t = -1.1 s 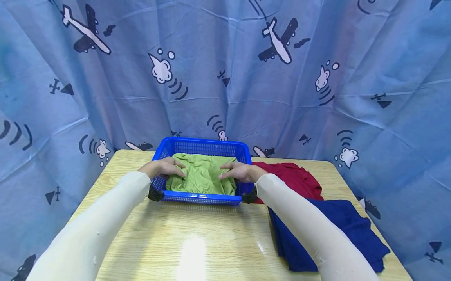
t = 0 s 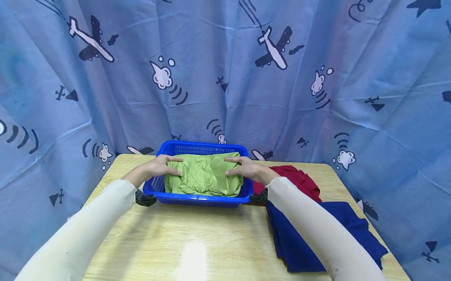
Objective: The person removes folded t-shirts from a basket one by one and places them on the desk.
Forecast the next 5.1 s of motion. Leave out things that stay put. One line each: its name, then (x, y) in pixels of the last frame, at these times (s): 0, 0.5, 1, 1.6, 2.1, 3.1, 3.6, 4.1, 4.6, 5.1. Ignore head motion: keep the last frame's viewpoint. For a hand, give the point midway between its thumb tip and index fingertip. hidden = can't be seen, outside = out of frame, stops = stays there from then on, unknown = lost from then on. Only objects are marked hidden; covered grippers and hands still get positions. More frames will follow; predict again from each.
folded light green t-shirt: (203, 175) (203, 174) (204, 170) (209, 165) (221, 162) (245, 167) (261, 177) (275, 189) (288, 202) (302, 214)
right hand: (232, 166) (234, 164) (238, 158) (245, 150) (258, 146) (286, 150) (303, 159) (318, 170) (331, 184) (345, 195)

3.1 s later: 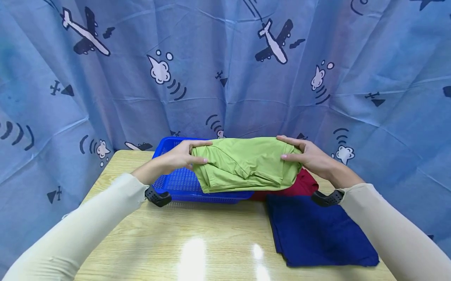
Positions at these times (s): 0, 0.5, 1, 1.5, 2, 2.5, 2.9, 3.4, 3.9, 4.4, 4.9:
folded light green t-shirt: (245, 164) (261, 173) (275, 185) (288, 198) (301, 210) (308, 226) (298, 235) (268, 232) (251, 233) (241, 235) (240, 236)
left hand: (219, 152) (231, 159) (242, 172) (252, 183) (263, 196) (270, 218) (257, 229) (231, 220) (217, 220) (210, 220) (210, 220)
right hand: (286, 146) (303, 155) (318, 166) (331, 180) (344, 191) (352, 206) (340, 216) (311, 217) (291, 220) (282, 225) (282, 226)

